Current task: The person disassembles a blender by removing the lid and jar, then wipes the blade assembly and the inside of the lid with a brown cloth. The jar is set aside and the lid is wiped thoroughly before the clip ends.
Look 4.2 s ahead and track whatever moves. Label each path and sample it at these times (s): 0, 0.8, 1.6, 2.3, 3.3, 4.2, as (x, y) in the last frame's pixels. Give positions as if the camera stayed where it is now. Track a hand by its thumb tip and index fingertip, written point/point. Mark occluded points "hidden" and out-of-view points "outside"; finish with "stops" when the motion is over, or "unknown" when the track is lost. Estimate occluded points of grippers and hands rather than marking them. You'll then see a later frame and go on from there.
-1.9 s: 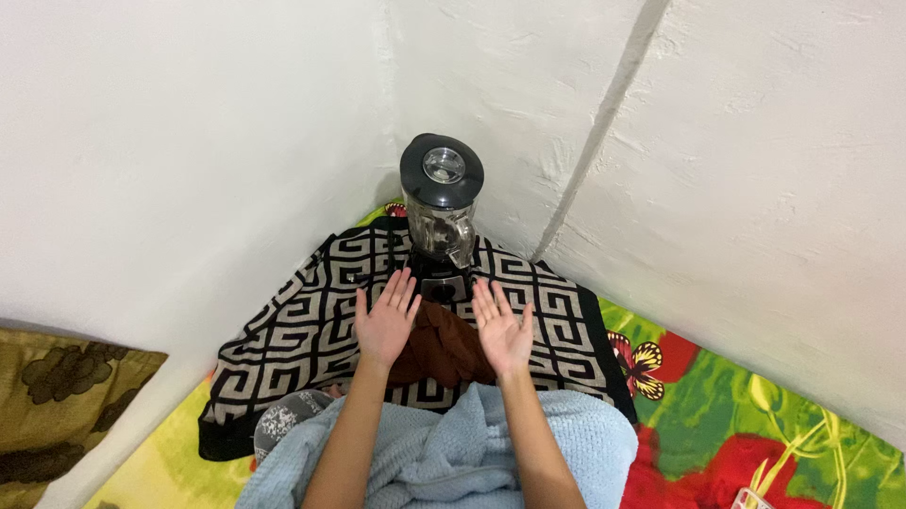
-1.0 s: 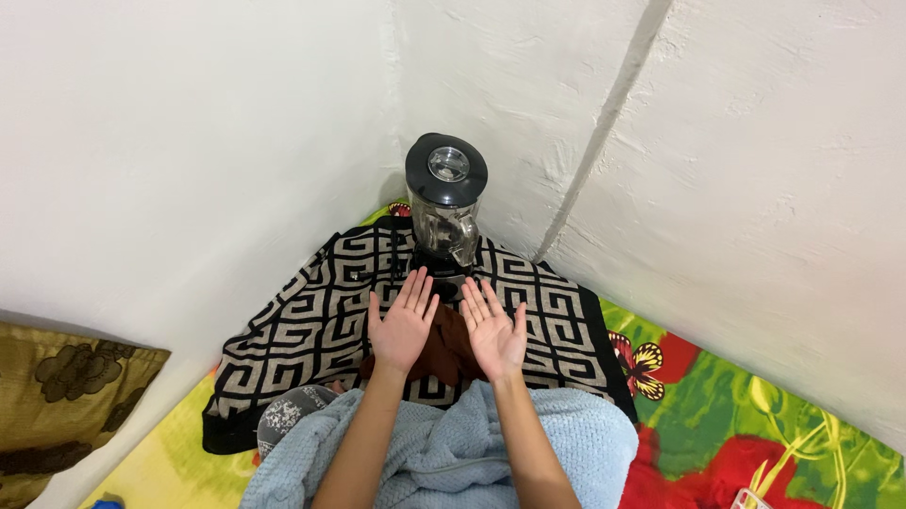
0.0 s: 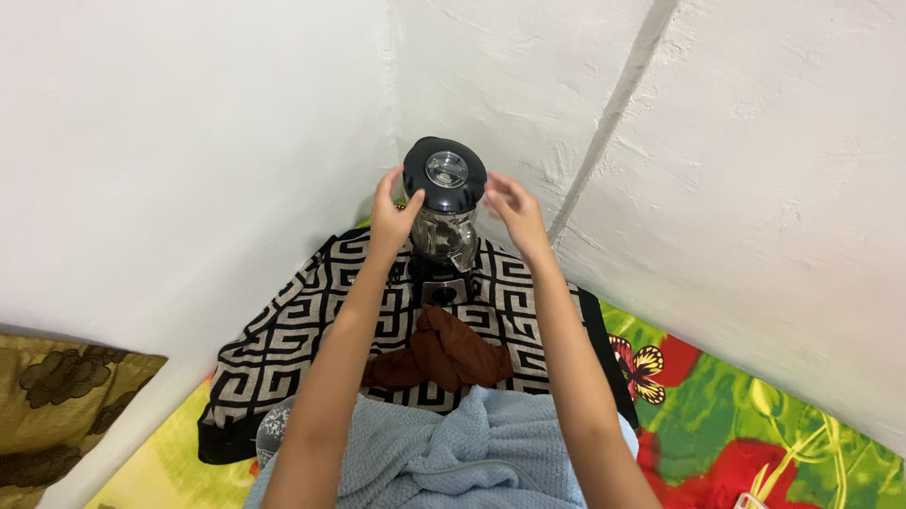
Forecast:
black blender lid: (444, 174) (444, 172) (456, 184) (474, 296) (515, 317) (503, 324)
clear plastic lid cap: (446, 170) (446, 168) (461, 184) (478, 296) (514, 317) (506, 323)
brown cloth: (442, 353) (442, 353) (442, 353) (442, 353) (442, 353) (431, 369)
left hand: (423, 190)/(402, 163) (430, 182)/(398, 162) (434, 210)/(409, 181) (452, 319)/(432, 292) (494, 328)/(480, 316) (461, 359)/(453, 357)
right hand: (490, 190)/(489, 173) (471, 178)/(488, 165) (487, 195)/(508, 168) (515, 296)/(515, 276) (548, 296)/(539, 299) (516, 288)/(516, 282)

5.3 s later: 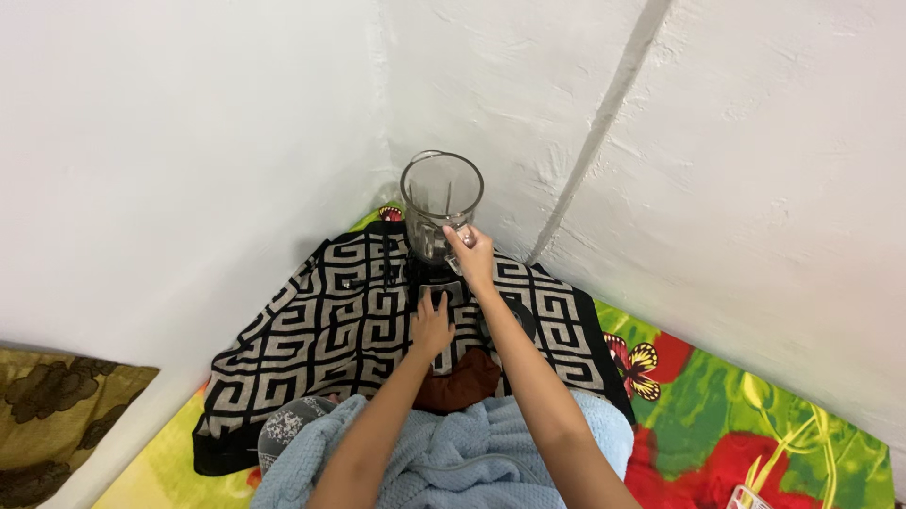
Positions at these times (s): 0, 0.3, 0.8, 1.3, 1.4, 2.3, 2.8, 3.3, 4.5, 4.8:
glass blender jar: (440, 208) (429, 202) (422, 189) (422, 164) (434, 154) (353, 252) (287, 276) (293, 272) (314, 288) (304, 287)
left hand: (451, 326)/(441, 292) (453, 335)/(440, 291) (452, 339)/(441, 291) (449, 339)/(444, 294) (450, 338)/(444, 293) (355, 231)/(376, 217) (288, 277)/(306, 265) (281, 282)/(296, 268) (306, 284)/(316, 281) (294, 287)/(305, 286)
right hand: (447, 229)/(454, 245) (448, 228)/(461, 243) (461, 221)/(474, 233) (474, 197)/(489, 214) (495, 187)/(503, 198) (448, 258)/(457, 267) (368, 284)/(383, 294) (370, 297)/(382, 303) (385, 292)/(394, 291) (371, 284)/(385, 284)

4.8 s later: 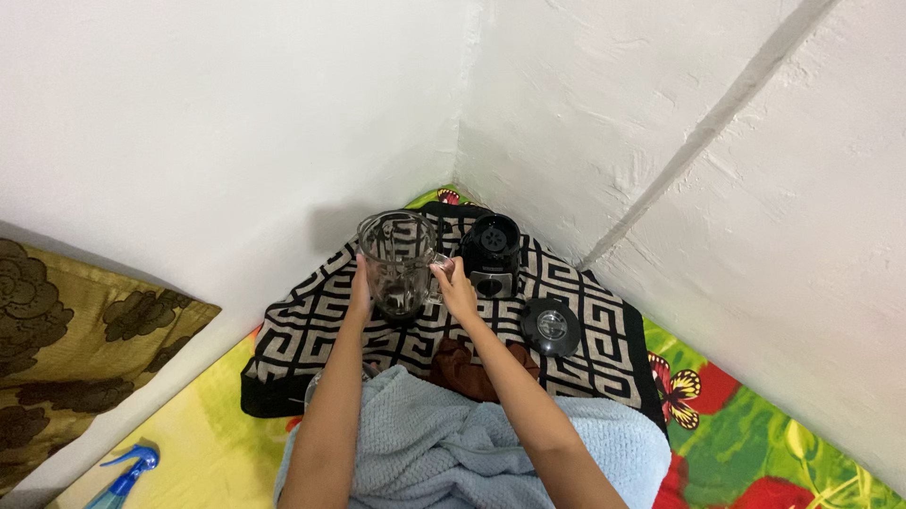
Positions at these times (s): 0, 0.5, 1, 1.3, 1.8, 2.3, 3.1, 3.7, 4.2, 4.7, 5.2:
glass blender jar: (398, 266) (390, 281) (383, 283) (377, 287) (387, 273) (385, 290) (397, 271) (401, 270) (394, 270) (397, 267) (406, 282)
brown cloth: (467, 370) (467, 370) (467, 370) (467, 370) (467, 370) (467, 370) (467, 370) (467, 370) (467, 370) (467, 370) (497, 392)
left hand: (358, 256)/(365, 256) (367, 263)/(360, 261) (361, 262)/(352, 272) (348, 266)/(342, 278) (372, 263)/(356, 260) (365, 276)/(348, 282) (383, 264)/(366, 258) (413, 284)/(370, 254) (411, 287)/(362, 259) (417, 292)/(362, 257) (492, 375)/(490, 349)
right hand: (433, 267)/(446, 269) (430, 256)/(431, 271) (423, 264)/(426, 262) (413, 272)/(412, 269) (427, 255)/(429, 254) (425, 276)/(427, 272) (438, 262)/(442, 258) (433, 294)/(449, 281) (428, 296)/(431, 285) (469, 327)/(460, 317) (512, 379)/(520, 371)

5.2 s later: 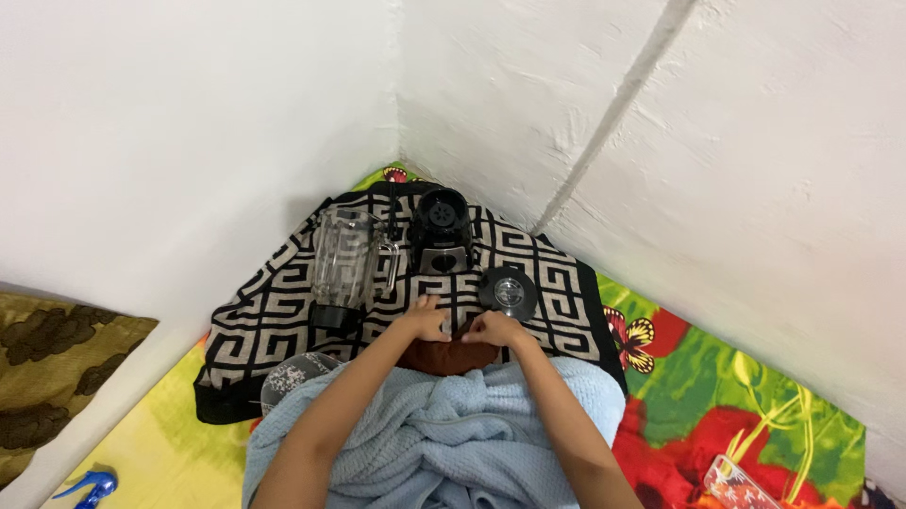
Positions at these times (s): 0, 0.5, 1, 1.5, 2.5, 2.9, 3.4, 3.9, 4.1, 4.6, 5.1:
clear plastic lid cap: (508, 291) (508, 291) (507, 287) (506, 282) (454, 275) (463, 289) stops
brown cloth: (450, 355) (460, 348) (478, 346) (476, 346) (460, 326) (463, 329) (465, 328) (460, 330) stops
left hand: (449, 342)/(446, 317) (488, 297)/(486, 290) (503, 296)/(504, 281) (509, 283)/(503, 278) (450, 285)/(451, 278) (459, 301)/(459, 289) (456, 295)/(455, 287) (454, 296)/(453, 287) (456, 299)/(457, 288) (455, 291)/(452, 273) (468, 307)/(457, 265)
right hand: (466, 342)/(474, 334) (474, 349)/(474, 345) (491, 319)/(488, 327) (489, 329)/(491, 325) (496, 292)/(475, 286) (478, 302)/(473, 297) (470, 308)/(470, 297) (468, 306)/(467, 300) (472, 300)/(469, 297) stops

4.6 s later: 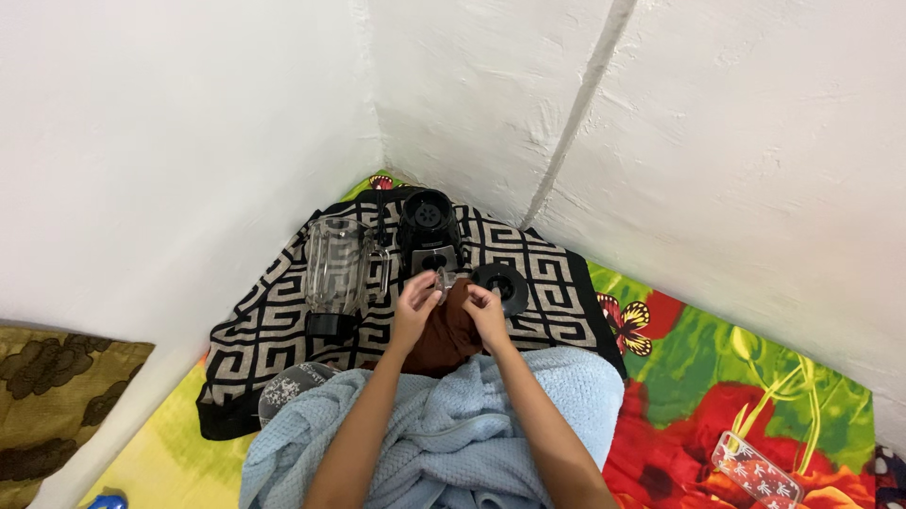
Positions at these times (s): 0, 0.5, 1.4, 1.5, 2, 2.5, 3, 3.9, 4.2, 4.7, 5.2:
left hand: (439, 293)/(436, 275) (452, 308)/(438, 268) (446, 299)/(438, 272) (448, 303)/(440, 270) (443, 298)/(437, 272) (449, 319)/(449, 278) (443, 299)/(437, 274) (443, 299)/(437, 273) (446, 309)/(439, 274) (439, 297)/(434, 277) (448, 315)/(443, 277)

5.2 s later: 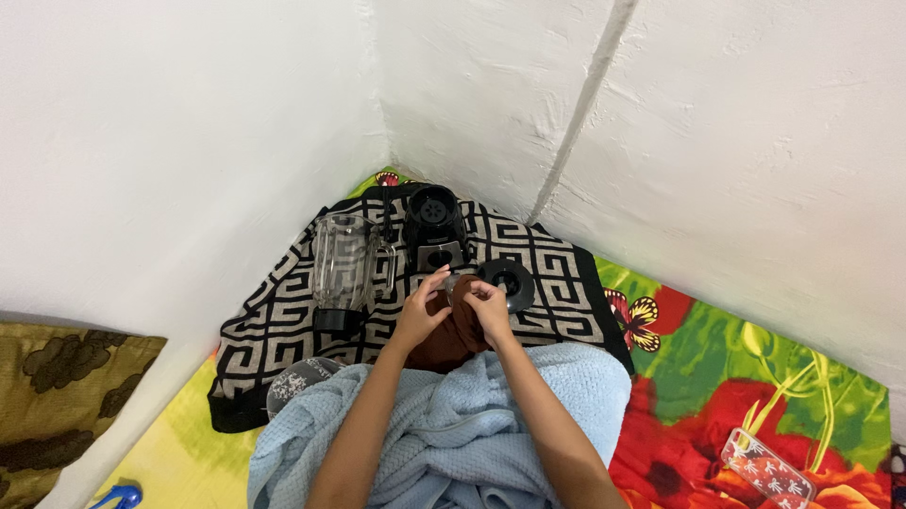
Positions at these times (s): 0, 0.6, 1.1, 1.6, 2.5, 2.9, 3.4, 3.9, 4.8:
left hand: (453, 310)/(448, 272) (447, 296)/(442, 269) (454, 302)/(449, 270) (452, 302)/(446, 268) (447, 297)/(440, 267) stops

